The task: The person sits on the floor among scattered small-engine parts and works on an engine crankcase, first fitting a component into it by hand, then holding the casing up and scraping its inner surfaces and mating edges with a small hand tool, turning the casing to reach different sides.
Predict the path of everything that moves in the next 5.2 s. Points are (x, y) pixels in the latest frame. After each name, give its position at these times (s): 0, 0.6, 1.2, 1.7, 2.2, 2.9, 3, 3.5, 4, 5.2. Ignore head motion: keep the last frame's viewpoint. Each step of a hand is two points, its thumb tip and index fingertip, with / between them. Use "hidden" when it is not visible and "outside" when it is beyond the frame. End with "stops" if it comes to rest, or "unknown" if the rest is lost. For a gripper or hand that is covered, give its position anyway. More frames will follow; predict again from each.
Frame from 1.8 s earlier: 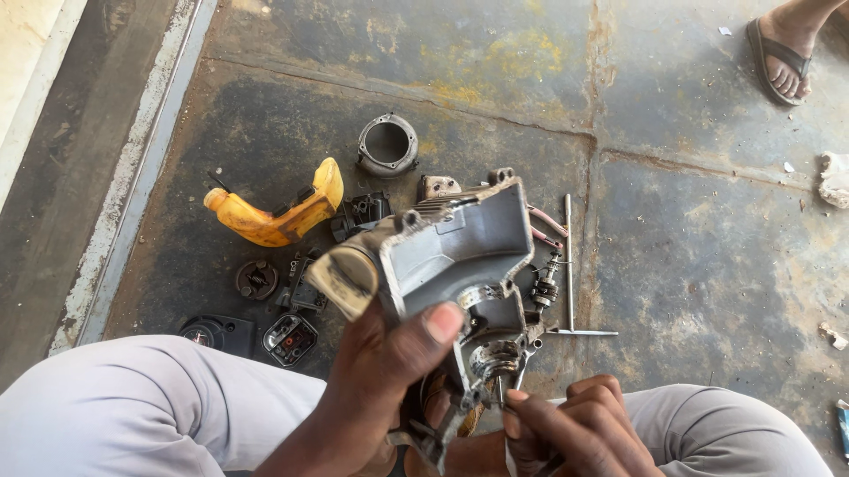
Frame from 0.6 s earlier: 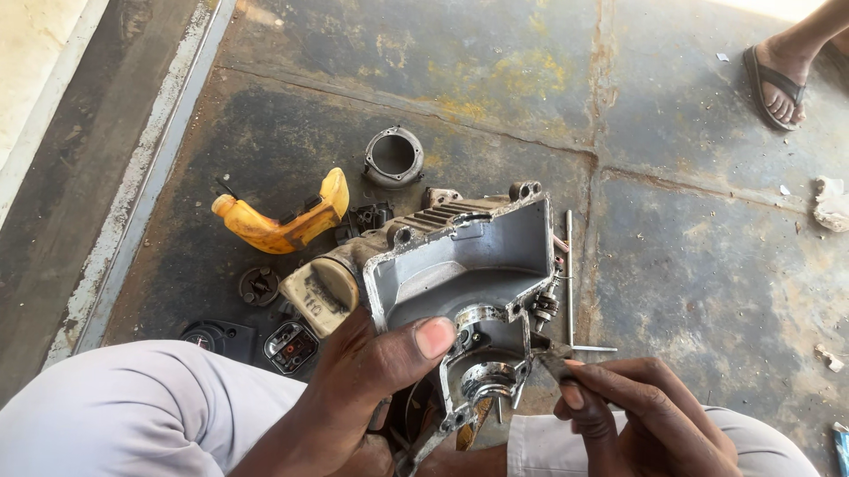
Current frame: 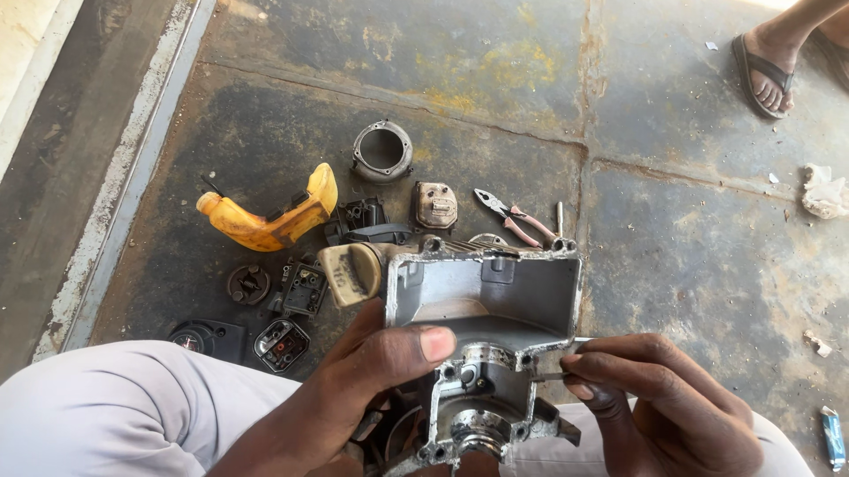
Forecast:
gray engine crankcase with oil cap: (475, 331) (469, 330) (463, 328) (468, 332) (469, 334) (470, 331) (469, 328) (460, 317) stops
small metal scraper blade: (554, 376) (545, 396) (532, 385) (535, 409) (535, 390) (530, 416) (544, 408) (556, 414) (531, 403) (548, 329)
left hand: (422, 324)/(432, 306) (429, 338)/(451, 306) (421, 324)/(451, 301) (428, 331)/(452, 315) (426, 329)/(448, 305) (427, 331)/(447, 298) (423, 327)/(445, 300) (412, 316)/(453, 302) (417, 320)/(454, 296) (437, 389)/(450, 328)
right hand: (578, 372)/(578, 359) (571, 398)/(560, 386) (562, 376)/(562, 373) (558, 396)/(552, 410) (549, 388)/(552, 393) (561, 417)/(558, 415) (569, 400)/(571, 395) (569, 417)/(579, 405) (540, 412)/(555, 402) (549, 349)/(558, 349)

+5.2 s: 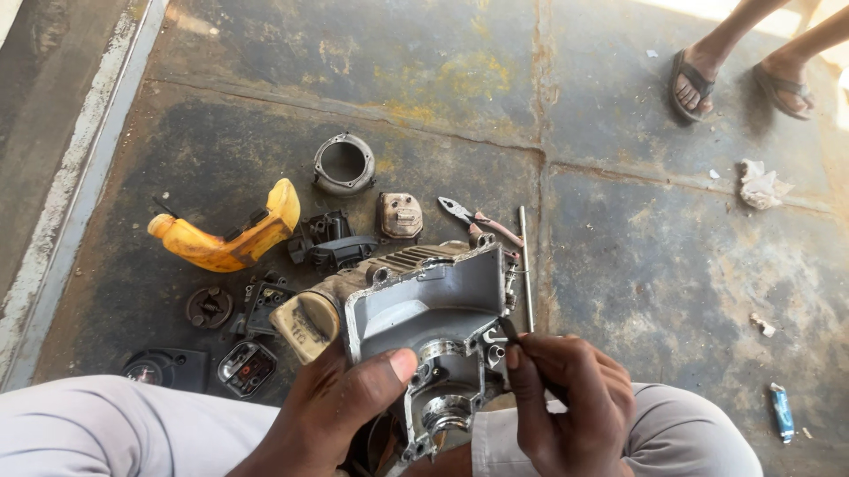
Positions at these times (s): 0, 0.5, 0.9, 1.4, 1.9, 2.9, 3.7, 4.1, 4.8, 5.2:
gray engine crankcase with oil cap: (427, 329) (424, 329) (424, 328) (427, 330) (429, 333) (448, 379) (455, 380) (454, 380) (460, 386) (453, 384)
small metal scraper blade: (511, 333) (505, 344) (501, 342) (502, 350) (531, 322) (546, 340) (559, 324) (548, 339) (570, 321) (567, 326)
left hand: (403, 401)/(414, 339) (411, 420)/(417, 352) (405, 403)/(413, 357) (383, 337)/(388, 311) (384, 344)/(396, 314) (411, 446)/(426, 384) (410, 417)/(427, 359) (407, 389)/(426, 342) (406, 412)/(430, 368) (403, 434)/(426, 381)
right hand: (512, 352)/(521, 351) (510, 344)/(513, 350) (515, 356)/(523, 349) (523, 352)/(523, 358) (539, 339)/(544, 337) (562, 340)/(561, 341) (582, 330)/(574, 328) (570, 337)/(562, 339) (598, 328)/(592, 328) (592, 330)/(593, 321)

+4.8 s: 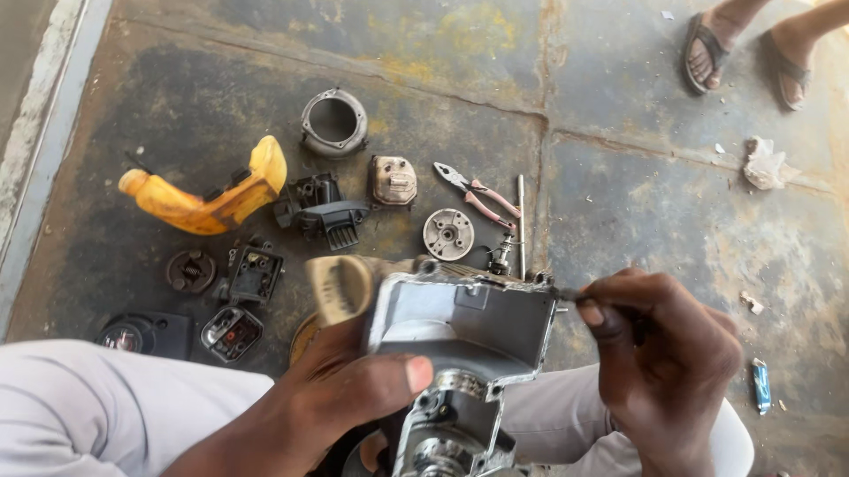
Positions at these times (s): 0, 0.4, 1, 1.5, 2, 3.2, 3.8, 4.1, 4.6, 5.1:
gray engine crankcase with oil cap: (451, 358) (444, 356) (440, 354) (443, 362) (437, 353) (445, 353) (439, 352) (437, 350) stops
small metal scraper blade: (568, 294) (565, 300) (561, 302) (560, 290) (554, 303) (555, 337) (545, 345) (546, 347) (557, 331) (538, 346)
left hand: (394, 383)/(421, 339) (390, 405)/(415, 352) (386, 357)/(410, 328) (390, 357)/(409, 332) (390, 351)/(407, 330) (400, 363)/(424, 325) (392, 356)/(420, 323) (391, 356)/(422, 327) (392, 350)/(407, 325) (396, 354)/(410, 325)
right hand: (597, 302)/(591, 302) (590, 304)/(593, 295) (597, 302)/(567, 295) (593, 301)/(582, 278) (589, 311)/(566, 294) (568, 330)/(566, 316) (557, 330)/(547, 330) (565, 324)/(548, 331) (572, 323)/(568, 310) (551, 336)/(554, 324)

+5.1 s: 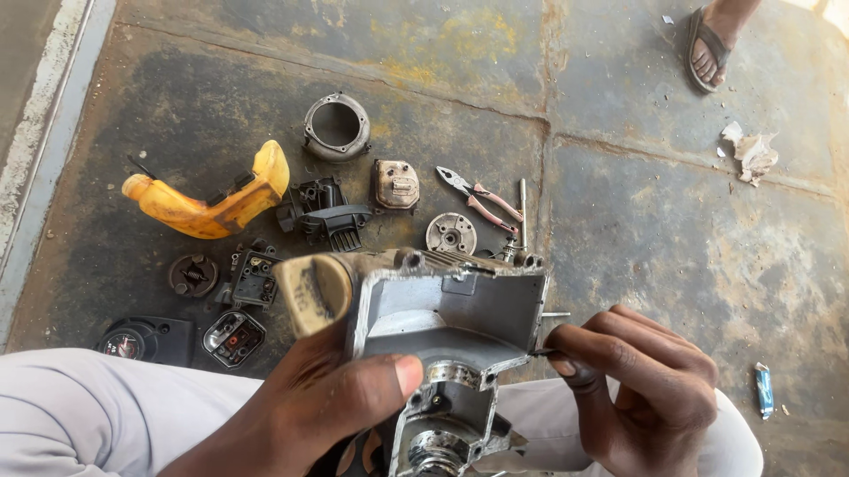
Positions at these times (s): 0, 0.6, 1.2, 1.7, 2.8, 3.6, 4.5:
gray engine crankcase with oil cap: (443, 350) (438, 345) (440, 339) (442, 334) (447, 331) (447, 336) (439, 335)
small metal scraper blade: (544, 352) (542, 345) (532, 359) (558, 338) (524, 363) (520, 378) hidden
left hand: (402, 361)/(415, 331) (393, 351)/(416, 309) (388, 351)/(399, 295) (384, 341)/(403, 312) (395, 327)/(401, 304) (387, 348)/(394, 304) (383, 407)/(404, 322)
right hand: (557, 342)/(560, 330) (562, 335)/(561, 322) (523, 347)/(540, 349) (570, 335)/(574, 319) (537, 353)/(546, 350) (535, 361)/(547, 361) (518, 388)/(533, 380)

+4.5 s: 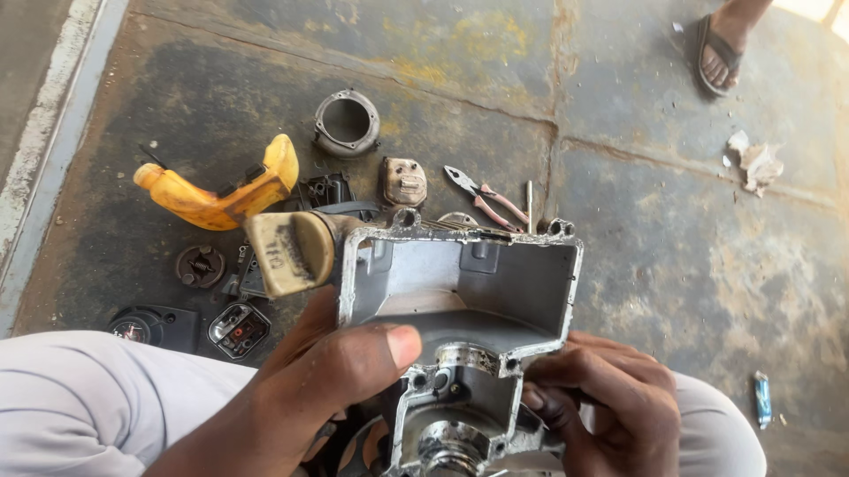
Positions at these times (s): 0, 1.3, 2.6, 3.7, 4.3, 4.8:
small metal scraper blade: hidden (531, 367) (526, 359) (541, 356) (541, 348) (547, 345)
left hand: (395, 400)/(416, 317) (424, 344)/(428, 319) (409, 336)/(432, 315) (425, 415)/(451, 355) (422, 421)/(450, 383) (429, 418)/(449, 373)
right hand: (524, 387)/(539, 380) (551, 364)/(561, 359) (533, 360)/(545, 352) (553, 352)/(560, 349) stops

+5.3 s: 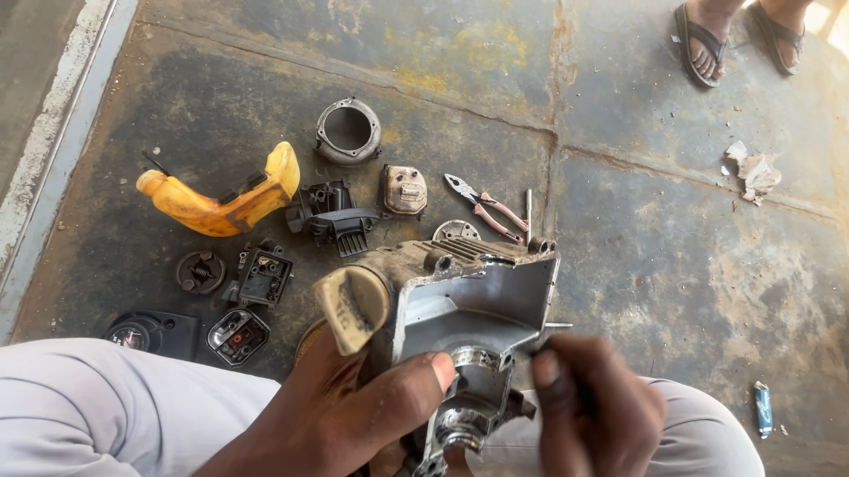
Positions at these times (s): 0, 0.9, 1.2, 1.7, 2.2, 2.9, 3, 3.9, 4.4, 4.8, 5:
gray engine crankcase with oil cap: (454, 331) (425, 300) (419, 298) (417, 298) (406, 296) (413, 301) (413, 299) (422, 304) (419, 298) (407, 291) (406, 295)
small metal scraper blade: (535, 344) (515, 386) (521, 375) (522, 379) (511, 407) (524, 377) (500, 400) (536, 392) (519, 395) (521, 376) (528, 382)
left hand: (435, 410)/(456, 346) (385, 369)/(407, 299) (391, 370)/(406, 309) (392, 340)/(405, 295) (380, 345)/(395, 302) (386, 353)/(390, 321) (386, 352)/(398, 319) (385, 353)/(397, 321) (390, 355)/(398, 308) (375, 337)/(391, 283) (372, 345)/(380, 285)
right hand: (551, 350)/(547, 350) (533, 382)/(540, 381) (541, 372)/(546, 373) (539, 391)/(546, 389) (537, 401)/(540, 397) (537, 384)/(537, 385) (522, 396)/(532, 390) (551, 391)/(562, 389) (540, 391)/(546, 389) (538, 378)/(543, 375) (544, 386)/(552, 382)

